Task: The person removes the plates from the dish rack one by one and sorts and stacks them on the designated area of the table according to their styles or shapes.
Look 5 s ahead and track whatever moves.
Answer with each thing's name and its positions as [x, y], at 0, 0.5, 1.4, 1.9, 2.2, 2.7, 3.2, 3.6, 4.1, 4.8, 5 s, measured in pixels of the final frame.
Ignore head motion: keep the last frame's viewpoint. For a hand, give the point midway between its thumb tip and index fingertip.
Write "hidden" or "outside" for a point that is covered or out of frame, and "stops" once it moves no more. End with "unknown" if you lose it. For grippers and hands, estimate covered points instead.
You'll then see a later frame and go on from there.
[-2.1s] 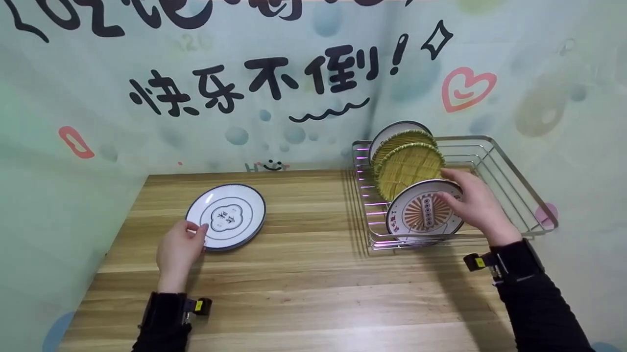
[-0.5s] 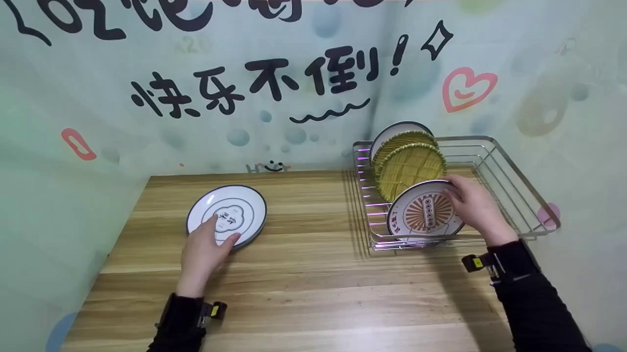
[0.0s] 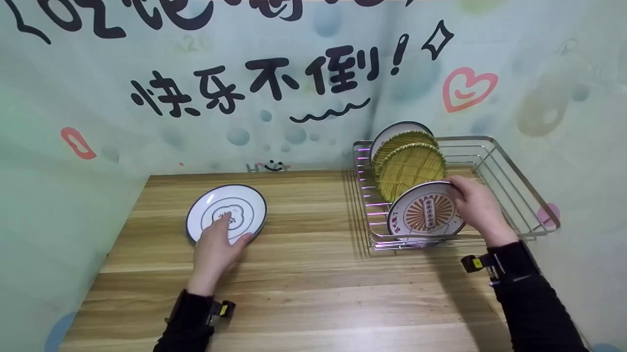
white plate with orange sunburst: [426, 213] [427, 213] [431, 205] [427, 198] [424, 194] [419, 185] [410, 181] [402, 178] [391, 177] [371, 183] [366, 184]
left hand: [237, 217] [249, 217] [264, 215] [273, 213] [279, 212] [288, 212] [300, 210] [307, 208] [315, 201] [321, 193] [323, 191]
right hand: [444, 179] [446, 181] [453, 174] [454, 168] [454, 164] [453, 159] [447, 157] [439, 156] [427, 155] [407, 159] [402, 161]

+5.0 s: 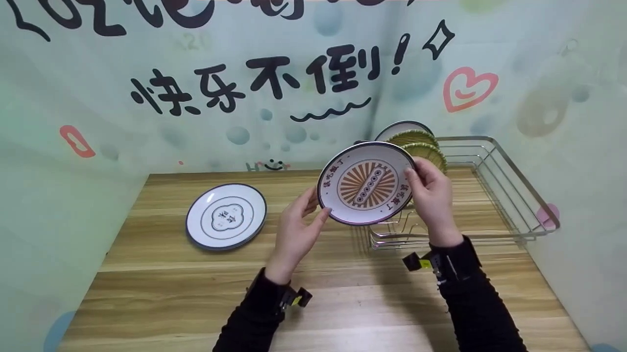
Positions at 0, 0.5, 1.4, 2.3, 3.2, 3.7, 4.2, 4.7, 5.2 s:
white plate with orange sunburst: [366, 184] [358, 187] [348, 188] [331, 186] [309, 187] [297, 191] [285, 194] [274, 197] [262, 200]
left hand: [324, 190] [321, 194] [310, 194] [293, 193] [272, 195] [262, 198] [251, 201] [241, 204] [231, 208]
right hand: [402, 160] [394, 163] [382, 169] [379, 176] [382, 181] [386, 185] [389, 188] [391, 191] [397, 192]

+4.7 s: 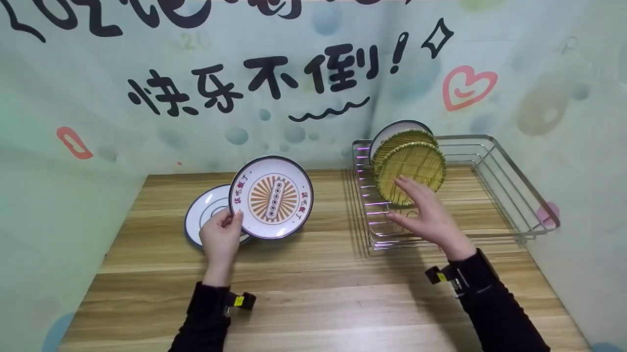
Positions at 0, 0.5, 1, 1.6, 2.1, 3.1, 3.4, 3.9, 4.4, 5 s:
white plate with orange sunburst: [272, 198] [261, 200] [252, 204] [241, 206] [232, 209] [220, 216] [219, 217] [220, 218] [223, 217] [225, 216]
left hand: [239, 205] [229, 209] [221, 211] [212, 216] [204, 219] [191, 223] stops
right hand: [390, 191] [396, 192] [401, 193] [407, 192] [412, 190] [422, 186] unknown

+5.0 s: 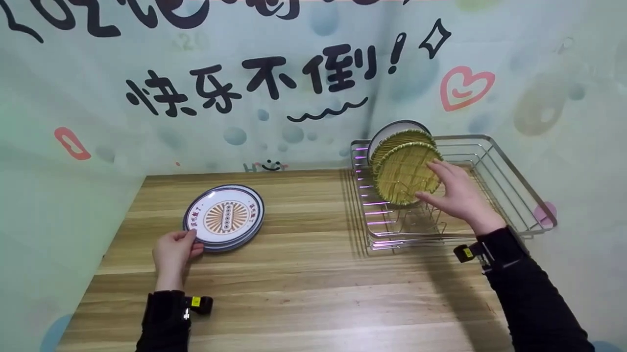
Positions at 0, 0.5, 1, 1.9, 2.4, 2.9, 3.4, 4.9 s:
left hand: [192, 225] [191, 225] [188, 223] [202, 207] [217, 204] [237, 209] [251, 212] [284, 217]
right hand: [421, 172] [423, 163] [425, 157] [421, 150] [417, 146] [416, 146] [411, 146] [418, 141]

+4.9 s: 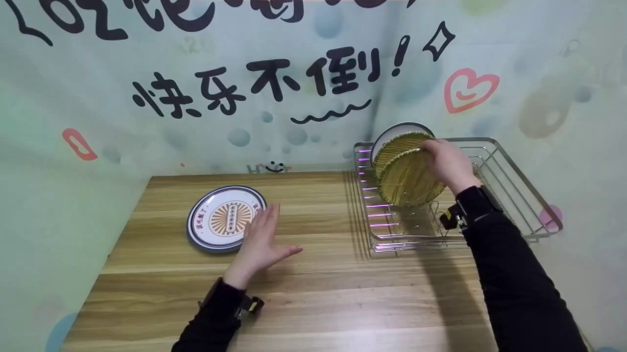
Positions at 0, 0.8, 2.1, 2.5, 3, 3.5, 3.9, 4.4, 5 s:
woven bamboo plate: [412, 177] [413, 179] [407, 161] [404, 158] [399, 157] [392, 160] [382, 162] [369, 167] [358, 173]
left hand: [287, 219] [299, 215] [316, 205] [317, 203] unknown
right hand: [421, 143] [425, 149] [430, 131] [432, 124] [431, 124] [423, 127] [414, 130] [400, 135] [390, 143]

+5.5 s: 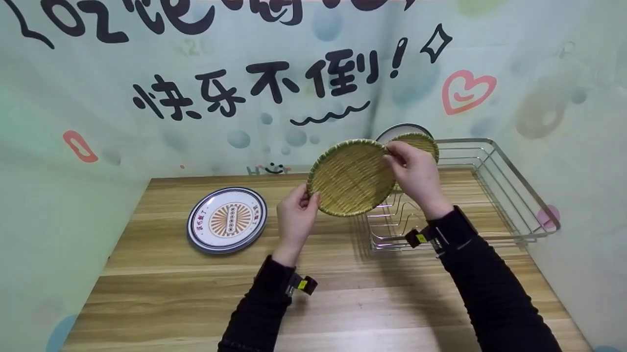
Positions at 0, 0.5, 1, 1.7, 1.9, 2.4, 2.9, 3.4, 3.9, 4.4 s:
woven bamboo plate: [352, 178] [347, 180] [341, 181] [321, 180] [318, 181] [315, 189] [314, 195] [314, 202] [316, 209] [315, 213]
left hand: [316, 184] [312, 186] [306, 186] [287, 186] [284, 189] [283, 194] [283, 198] [284, 204] [288, 209] [288, 209]
right hand: [382, 147] [376, 147] [370, 151] [377, 166] [380, 168] [380, 177] [382, 182] [384, 187] [387, 189] [389, 189]

